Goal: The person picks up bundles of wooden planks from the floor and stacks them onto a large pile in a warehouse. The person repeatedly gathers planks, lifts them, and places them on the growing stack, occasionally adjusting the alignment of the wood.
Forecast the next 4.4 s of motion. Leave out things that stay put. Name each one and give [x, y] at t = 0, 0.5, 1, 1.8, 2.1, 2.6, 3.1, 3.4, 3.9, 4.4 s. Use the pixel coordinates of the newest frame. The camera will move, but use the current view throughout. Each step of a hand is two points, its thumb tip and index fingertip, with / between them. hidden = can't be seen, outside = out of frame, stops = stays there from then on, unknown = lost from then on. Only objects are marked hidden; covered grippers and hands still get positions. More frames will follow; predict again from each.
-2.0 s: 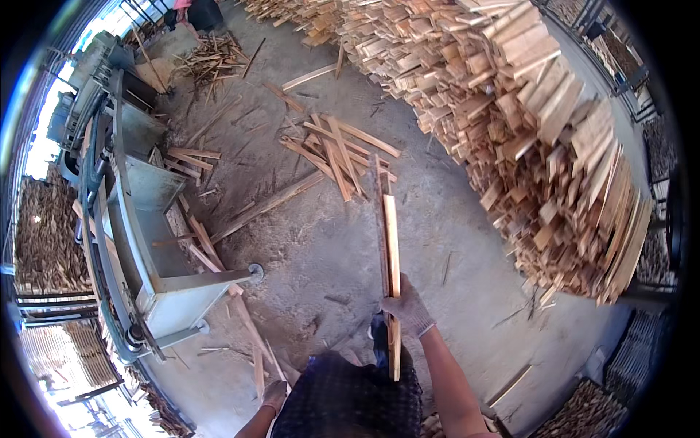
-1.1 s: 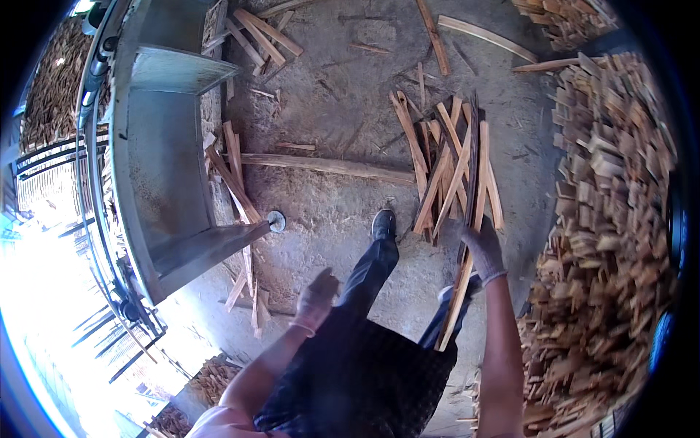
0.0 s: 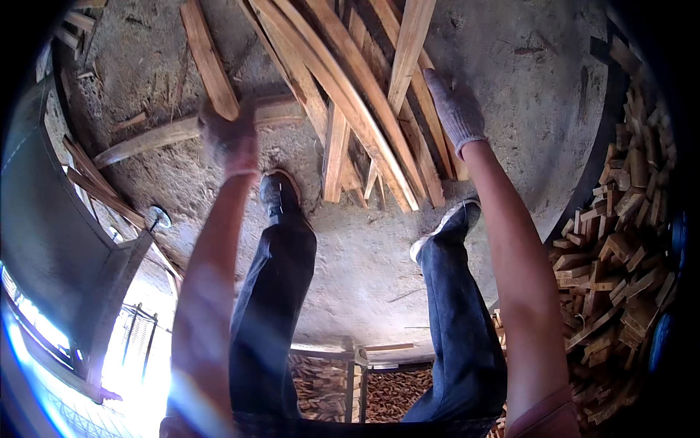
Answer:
large bundle of wooden planks: [366, 88] [349, 91] [350, 103] [350, 115] [353, 147] [225, 249] hidden hidden hidden hidden
left hand: [254, 98]/[215, 100] [313, 83]/[296, 70] [340, 84]/[314, 73] [332, 98]/[337, 98] [334, 128]/[355, 126] [156, 396]/[219, 328] unknown
right hand: [423, 71]/[444, 80] [384, 85]/[409, 91] [363, 109]/[384, 130] [380, 121]/[375, 124] [374, 161]/[368, 153] outside unknown

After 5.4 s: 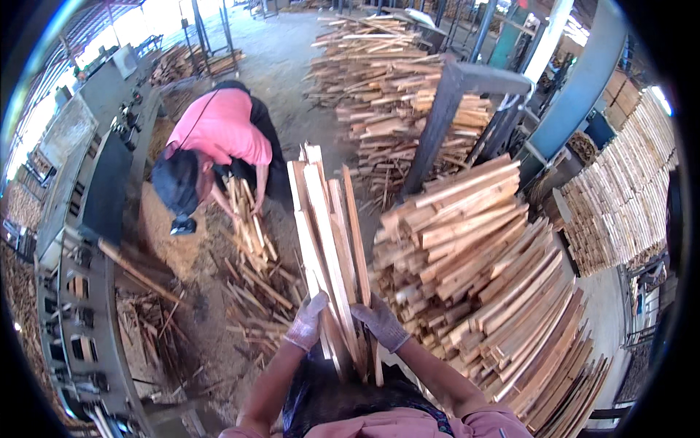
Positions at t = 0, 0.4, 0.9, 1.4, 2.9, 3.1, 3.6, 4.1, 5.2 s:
large bundle of wooden planks: [334, 263] [315, 201] [320, 125] [388, 59] [464, 111] [462, 113] [462, 109] [461, 104] [457, 103]
left hand: [320, 296]/[329, 292] [292, 217]/[307, 221] [298, 130]/[310, 140] [367, 54]/[378, 63] [465, 99]/[466, 99] [462, 103]/[464, 101] [450, 96]/[456, 95] [448, 95]/[453, 95] [361, 98]/[366, 96]
right hand: [350, 310]/[352, 297] [320, 228]/[327, 224] [320, 146]/[331, 148] [379, 62]/[394, 73] [475, 105]/[480, 108] [479, 111]/[484, 114] [483, 108]/[487, 115] [467, 101]/[485, 106] [469, 98]/[486, 107]

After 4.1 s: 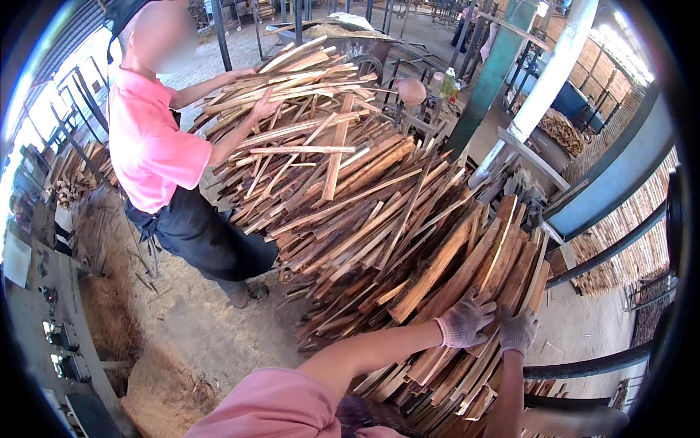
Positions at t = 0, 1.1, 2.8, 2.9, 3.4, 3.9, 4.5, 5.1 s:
left hand: [484, 339]/[489, 318] [340, 393]/[344, 376] outside outside outside outside outside outside
right hand: [505, 309]/[528, 311] [508, 299]/[527, 303] [211, 393]/[214, 387] [212, 427]/[215, 419] [274, 430]/[275, 417] outside outside outside

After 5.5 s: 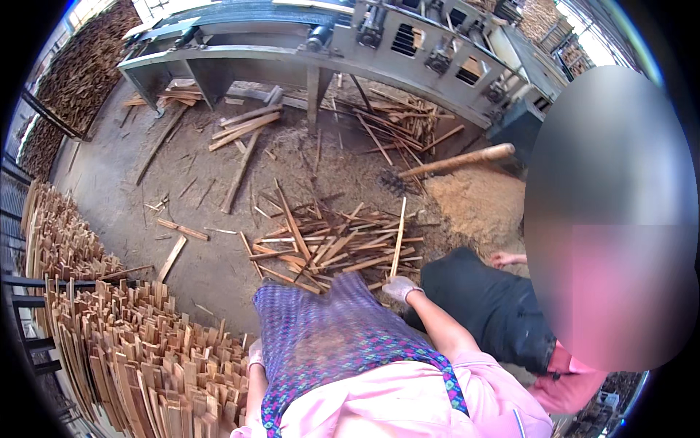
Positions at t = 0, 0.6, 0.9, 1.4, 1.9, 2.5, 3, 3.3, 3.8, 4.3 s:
left hand: [265, 338]/[264, 337] [202, 278]/[205, 279] [162, 225]/[166, 228] [145, 225]/[148, 230] [183, 110]/[183, 114] [185, 120]/[185, 123] [152, 128]/[152, 130] [147, 125]/[148, 126] [124, 145]/[124, 150] [116, 167]/[120, 169]
right hand: [384, 288]/[390, 287] [317, 255]/[326, 259] [268, 207]/[273, 215] [214, 112]/[225, 109] [210, 138]/[220, 144] [175, 219]/[180, 226] [164, 217]/[166, 224] [155, 198]/[159, 206] [168, 184]/[172, 192] [161, 153]/[168, 160]

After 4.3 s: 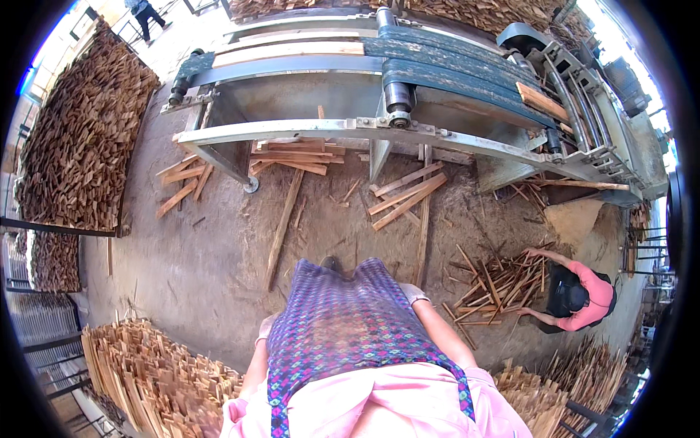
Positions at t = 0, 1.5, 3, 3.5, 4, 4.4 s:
dark bark-edged wood strip: hidden hidden [360, 126] [336, 125] [278, 216] [282, 233]
left hand: [283, 318]/[285, 315] [302, 264]/[299, 264] [315, 235]/[319, 236] [312, 233]/[317, 235] [298, 231]/[295, 231] [303, 231]/[304, 233]
right hand: [393, 290]/[396, 291] [337, 213]/[328, 204] [337, 159]/[342, 152] [323, 129]/[324, 132] [298, 202]/[295, 201] [330, 171]/[335, 162]

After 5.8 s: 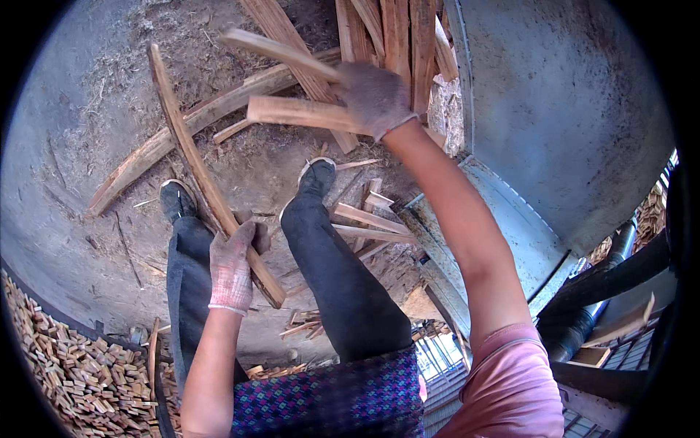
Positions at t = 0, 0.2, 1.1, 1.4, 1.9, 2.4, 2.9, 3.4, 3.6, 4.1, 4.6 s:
dark bark-edged wood strip: [202, 181] [197, 171] [71, 212] [80, 213] stops
thin pale wood strip: [323, 70] [221, 154] [62, 179] stops
narrow light wooden plank: [339, 117] [333, 120] [291, 108] [233, 147] [233, 102] [160, 116] [152, 156] [136, 142] stops
small bunch of light wooden planks: hidden hidden [284, 67] [284, 67] [275, 73] [209, 122] [178, 143] stops
wide brown wooden plank: [290, 49] [290, 49] [290, 49] [290, 49] [290, 49] [236, 57] [189, 100] stops
bunch of reddish wooden planks: [392, 38] [392, 38] [392, 38] [392, 38] [392, 38] [392, 38] [392, 38] [392, 38] [392, 38] [392, 64] [394, 58]
left hand: [249, 223]/[248, 214] [239, 214]/[233, 200] [114, 216]/[99, 208] [266, 183]/[249, 171] [294, 95]/[295, 99] [211, 150]/[214, 149] [200, 180]/[205, 181] [223, 211]/[195, 192] [291, 191]/[268, 172] [381, 83]/[361, 78] [387, 73]/[370, 65]
right hand: [339, 88]/[343, 84] [230, 157]/[240, 146] [316, 148]/[332, 139] [299, 155]/[302, 132] [329, 61]/[372, 61] [232, 146]/[253, 136] [206, 186]/[211, 164] [389, 135]/[421, 129] [428, 77]/[452, 80] [409, 71]/[423, 67] [393, 74]/[423, 74]

